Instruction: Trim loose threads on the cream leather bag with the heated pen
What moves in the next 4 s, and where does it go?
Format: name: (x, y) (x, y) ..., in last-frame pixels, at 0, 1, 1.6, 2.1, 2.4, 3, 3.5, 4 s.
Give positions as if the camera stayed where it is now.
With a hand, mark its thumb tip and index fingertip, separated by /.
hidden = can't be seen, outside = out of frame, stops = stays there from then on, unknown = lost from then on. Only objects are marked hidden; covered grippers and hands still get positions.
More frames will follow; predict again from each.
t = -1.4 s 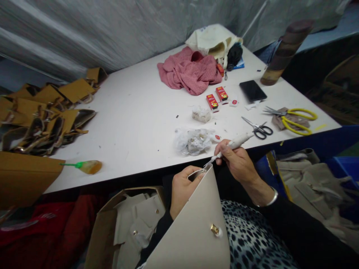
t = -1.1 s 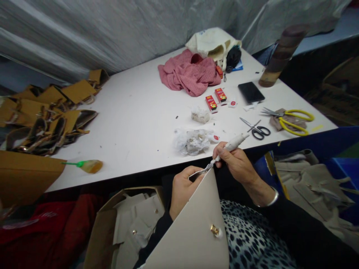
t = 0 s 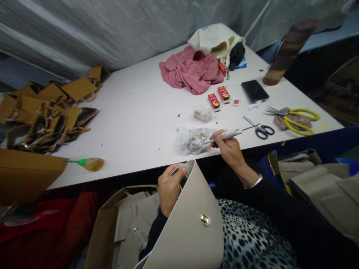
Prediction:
cream leather bag: (192, 223) (191, 224) (195, 228) (195, 229) (197, 231) (193, 233) (183, 245) (173, 244)
white heated pen tool: (227, 135) (207, 147) (214, 136) (210, 141) (207, 139) (228, 143) (214, 168) (226, 176)
left hand: (186, 167)/(185, 168) (192, 170)/(187, 169) (198, 171)/(192, 171) (197, 170)/(192, 170) (199, 171)/(195, 172) (197, 174)/(192, 175) (190, 174)/(187, 174) (160, 181)/(158, 177)
right hand: (214, 135)/(211, 141) (195, 145)/(199, 146) (199, 144)/(201, 157) (196, 150)/(197, 159) (194, 147)/(196, 159) (212, 139)/(202, 139) (191, 164)/(194, 162) (200, 169)/(202, 164)

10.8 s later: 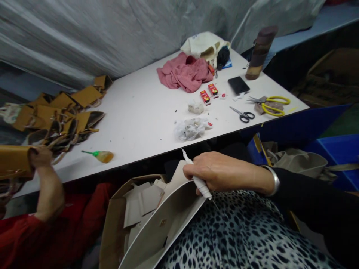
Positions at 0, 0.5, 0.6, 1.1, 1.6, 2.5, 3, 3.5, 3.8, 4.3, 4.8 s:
cream leather bag: (164, 222) (164, 213) (169, 213) (168, 214) (190, 193) (189, 168) (188, 170) (185, 173) (186, 176) (188, 176) (189, 176)
white heated pen tool: (199, 182) (205, 173) (206, 171) (204, 174) (207, 164) (220, 121) (205, 123) (196, 130) (206, 118) (205, 127) (203, 129)
right hand: (199, 182)/(191, 179) (197, 177)/(195, 177) (195, 178)/(195, 175) (189, 178)/(190, 178) (195, 160)/(197, 163) (206, 120)/(206, 121) (194, 125)/(195, 126) (186, 129)/(191, 131) (194, 123)/(195, 128) (194, 131)/(197, 140) (194, 133)/(197, 141)

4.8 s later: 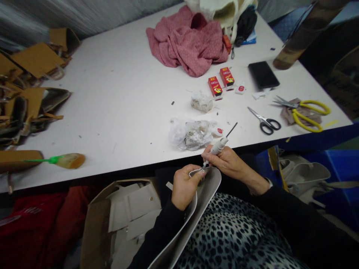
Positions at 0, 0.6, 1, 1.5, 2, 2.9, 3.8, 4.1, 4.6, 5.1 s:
cream leather bag: (191, 215) (189, 213) (187, 211) (181, 215) (183, 216) (184, 220) (166, 251) (141, 223) (169, 222) (166, 206)
white heated pen tool: (217, 148) (226, 138) (220, 133) (200, 127) (212, 145) (211, 149) (249, 170) (246, 176) (229, 196) (211, 188)
left hand: (205, 171)/(205, 172) (199, 170)/(199, 174) (194, 168)/(192, 170) (193, 168)/(191, 169) (195, 171)/(192, 171) (197, 171)/(194, 173) (156, 177)/(152, 180) (78, 236)/(68, 244) (127, 233)/(121, 242) (132, 226)/(128, 234)
right hand: (203, 154)/(205, 162) (209, 140)/(208, 150) (203, 133)/(203, 137) (188, 133)/(195, 134) (198, 151)/(199, 162) (197, 158)/(198, 165) (226, 158)/(213, 156) (221, 167)/(218, 166) (207, 201)/(222, 190) (197, 189)/(210, 183)

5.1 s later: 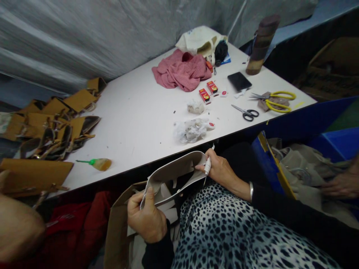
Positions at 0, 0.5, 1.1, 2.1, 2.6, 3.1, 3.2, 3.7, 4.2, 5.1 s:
cream leather bag: (174, 177) (174, 176) (170, 179) (170, 175) (161, 181) (169, 214) (169, 208) (162, 195) (196, 183) (195, 183)
white heated pen tool: (208, 164) (208, 161) (203, 162) (201, 163) (190, 179) (192, 167) (194, 164) (216, 144) (214, 125) (197, 126)
left hand: (150, 187)/(148, 195) (150, 187)/(148, 195) (146, 189)/(142, 197) (141, 200)/(145, 204) (124, 187)/(120, 179) (181, 174)/(186, 158) (186, 167)/(190, 157) (165, 151)/(165, 153) (198, 147)/(197, 151) (196, 150)/(196, 152)
right hand: (197, 167)/(206, 161) (200, 163)/(205, 158) (197, 163)/(200, 158) (194, 161)/(196, 158) (184, 177)/(178, 177) (180, 166)/(180, 160) (184, 162)/(184, 158) (202, 135)/(201, 133) (200, 125)/(202, 128) (187, 130)/(192, 130)

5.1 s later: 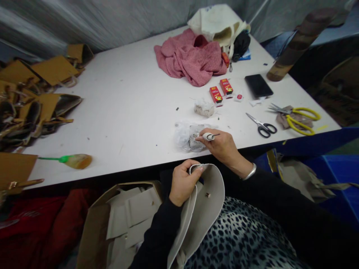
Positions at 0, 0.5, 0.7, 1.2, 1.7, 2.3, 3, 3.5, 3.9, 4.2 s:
cream leather bag: (199, 212) (202, 214) (204, 215) (204, 217) (204, 214) (190, 209) (187, 210) (192, 214) stops
white heated pen tool: (208, 137) (235, 146) (235, 149) (232, 151) (234, 160) (222, 135) (214, 143) (213, 142) (209, 143) (210, 146)
left hand: (203, 167)/(202, 169) (208, 169)/(207, 169) (209, 170)/(208, 169) (210, 172)/(210, 173) (206, 171)/(205, 173) (187, 164)/(182, 163) (183, 164)/(179, 163) (189, 166)/(185, 166) stops
right hand: (195, 139)/(200, 140) (218, 147)/(215, 155) (219, 150)/(215, 158) (215, 156)/(213, 163) (214, 163)/(211, 167) (208, 134)/(207, 137) (198, 143)/(201, 142) (196, 148)/(196, 156) (192, 151)/(193, 158) (192, 153)/(192, 159)

